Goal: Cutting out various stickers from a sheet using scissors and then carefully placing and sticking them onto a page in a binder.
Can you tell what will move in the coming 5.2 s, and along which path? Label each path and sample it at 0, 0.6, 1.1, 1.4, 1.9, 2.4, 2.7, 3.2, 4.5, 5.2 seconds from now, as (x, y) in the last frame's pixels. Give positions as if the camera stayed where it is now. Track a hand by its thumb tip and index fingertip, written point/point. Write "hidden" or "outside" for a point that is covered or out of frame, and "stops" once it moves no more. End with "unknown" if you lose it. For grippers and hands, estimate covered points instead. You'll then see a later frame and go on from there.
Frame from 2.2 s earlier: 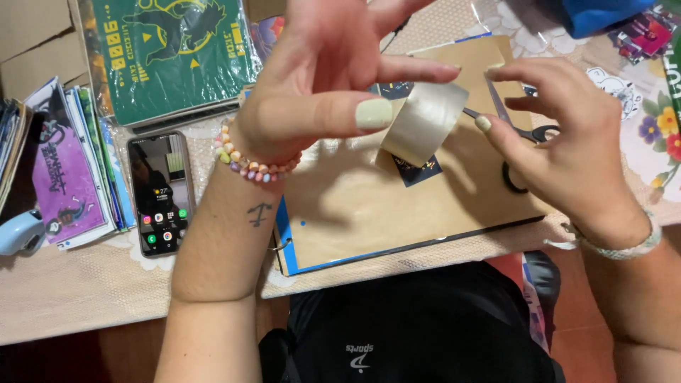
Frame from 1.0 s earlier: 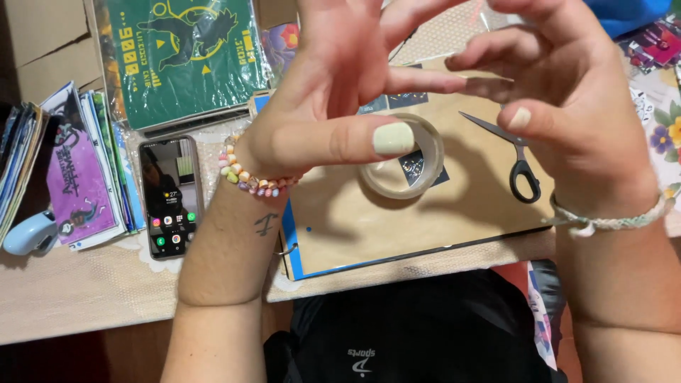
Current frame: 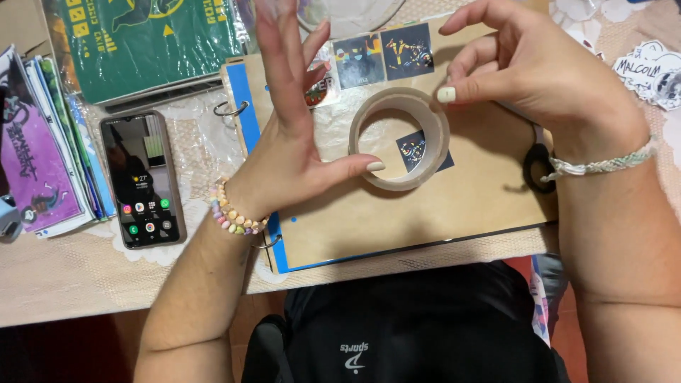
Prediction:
roll of clear tape: (399, 139) (399, 139) (399, 139) (399, 139) (399, 139) (399, 139) (399, 139) (399, 139) (397, 136) outside
strip of clear tape: (445, 72) (444, 70) (399, 82) (402, 67) (393, 57) (385, 48) (363, 48) (321, 78) hidden hidden
left hand: (384, 158)/(265, 26) (364, 170)/(235, 37) (355, 198)/(244, 32) (327, 112)/(171, 36) (301, 108)/(148, 27) (283, 139)/outside (299, 151)/outside (277, 80)/(114, 31) (273, 96)/outside (210, 41)/(203, 24)
right hand: (442, 98)/(447, 39) (443, 93)/(464, 33) (405, 80)/(417, 72) (417, 82)/(414, 39) (402, 84)/(396, 29) (398, 56)/(420, 0) (370, 62)/(379, 50) (371, 102)/(353, 44) (411, 171)/(406, 172) outside

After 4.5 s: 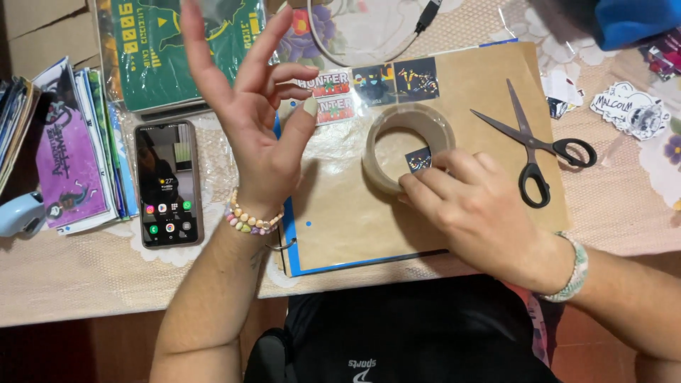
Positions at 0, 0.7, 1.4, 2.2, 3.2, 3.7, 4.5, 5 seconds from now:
roll of clear tape: (409, 148) (344, 18) (352, 1) stops
black-handled scissors: (532, 143) (532, 143) (532, 143) (532, 143) (533, 139) (537, 154) (488, 192) (481, 182)
strip of clear tape: hidden hidden (403, 82) (471, 73) (473, 74) (472, 79) (496, 102) (479, 94)
left hand: (306, 106)/(201, 17) (261, 58)/(257, 44) (394, 100)/outside (438, 83)/(437, 73) (432, 85)/(429, 72) (431, 85)/(433, 71) (459, 114)/(469, 97) (451, 102)/(459, 94)
right hand: (421, 178)/(416, 179) (372, 30)/(383, 35) (412, 116)/(417, 49) (544, 81)/(524, 68) (555, 162)/(541, 130) (550, 187)/(547, 146) (440, 251)/(463, 202) (430, 232)/(457, 189)

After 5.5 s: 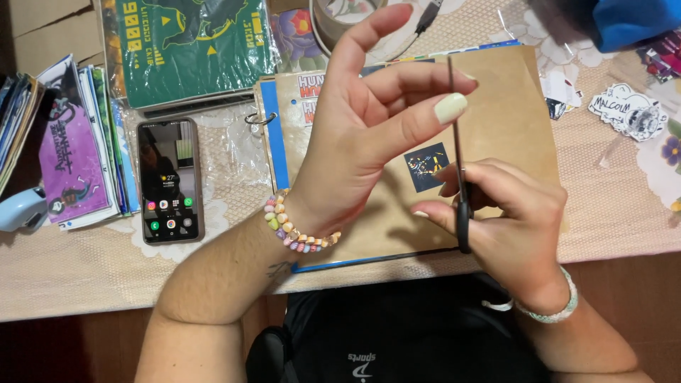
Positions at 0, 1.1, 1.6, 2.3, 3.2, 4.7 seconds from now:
black-handled scissors: (461, 176) (502, 124) stops
strip of clear tape: (468, 94) (463, 71) (437, 67) (496, 25) (445, 88) (446, 86)
left hand: (449, 111)/(410, 24) (427, 89)/outside (422, 89)/outside (433, 187)/(268, 237) (377, 182)/(402, 109) (433, 117)/outside
right hand: (414, 209)/(442, 183) (507, 72)/(511, 52) (503, 65)/(526, 8) (444, 88)/(536, 55) (503, 129)/(487, 108) (452, 96)/(461, 83)

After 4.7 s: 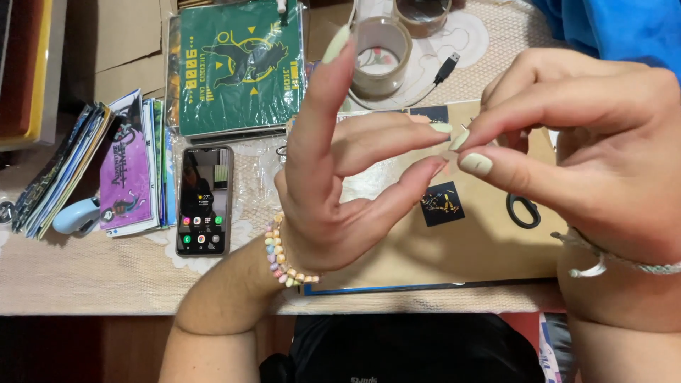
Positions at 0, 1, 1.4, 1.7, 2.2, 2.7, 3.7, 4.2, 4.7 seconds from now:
strip of clear tape: (451, 144) (446, 136) (444, 145) (444, 144) (449, 144) (435, 145) (431, 125) (432, 137) (431, 166)
small piece of clear tape: hidden (398, 64) (462, 244) hidden hidden hidden hidden (403, 60) hidden
left hand: (441, 166)/(344, 61) (440, 169)/(411, 127) (431, 224)/(431, 239) (443, 168)/(374, 52) (440, 283)/(444, 267) (431, 156)/(382, 82) (418, 135)/(336, 24) (412, 151)/(374, 95) (415, 165)/(393, 109)
right hand: (458, 151)/(465, 140) (461, 131)/(467, 129) (453, 139)/(458, 139) (451, 142)/(458, 139) (456, 140)/(460, 132) (453, 136)/(453, 131) (443, 111)/(453, 93) (425, 148)/(428, 112) (427, 169)/(421, 150)

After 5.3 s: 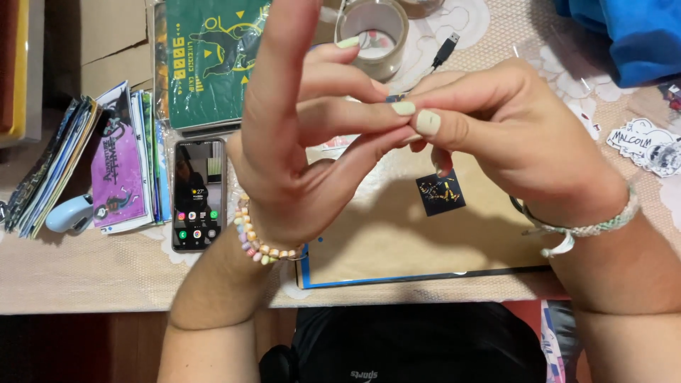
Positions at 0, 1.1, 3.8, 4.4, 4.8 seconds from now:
small piece of clear tape: hidden hidden (457, 129) (450, 143) (468, 148)
left hand: (413, 133)/(327, 28) (383, 88)/(387, 46) (438, 133)/(418, 44) (435, 146)/(438, 138) (453, 155)/(453, 107)
right hand: (417, 125)/(400, 137) outside (458, 130)/(478, 124) (463, 129)/(516, 149) (485, 157)/(499, 137)

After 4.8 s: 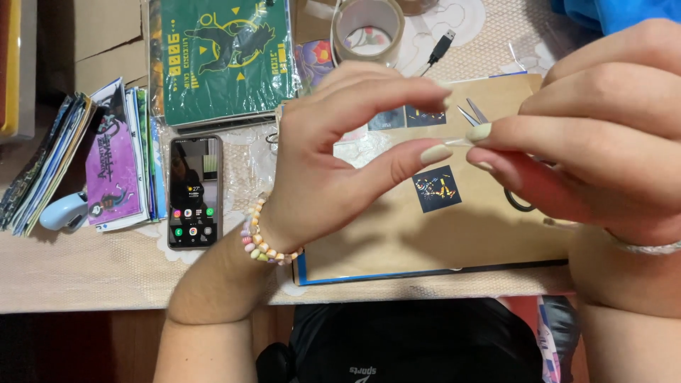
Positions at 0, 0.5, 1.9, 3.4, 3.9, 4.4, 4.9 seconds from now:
black-handled scissors: (498, 152) (498, 152) (505, 239) (523, 233) (525, 162) stops
dark square sticker with gold design: (436, 188) (436, 188) (436, 188) (436, 188) (436, 188) (420, 191) (413, 211)
small piece of clear tape: (456, 141) (452, 136) (492, 152) (473, 161) hidden hidden hidden
left hand: (441, 149)/(441, 100) (440, 143)/(446, 121) (476, 173)/(486, 159) (464, 167)/(460, 102) (380, 173)/(394, 127) (390, 249)/(379, 143) (391, 219)/(408, 208)
right hand: (474, 151)/(488, 131) (470, 133)/(466, 124) (463, 272)/(487, 229) (510, 276)/(498, 231) (501, 186)/(503, 167) (447, 194)/(444, 190) (449, 236)/(439, 229)

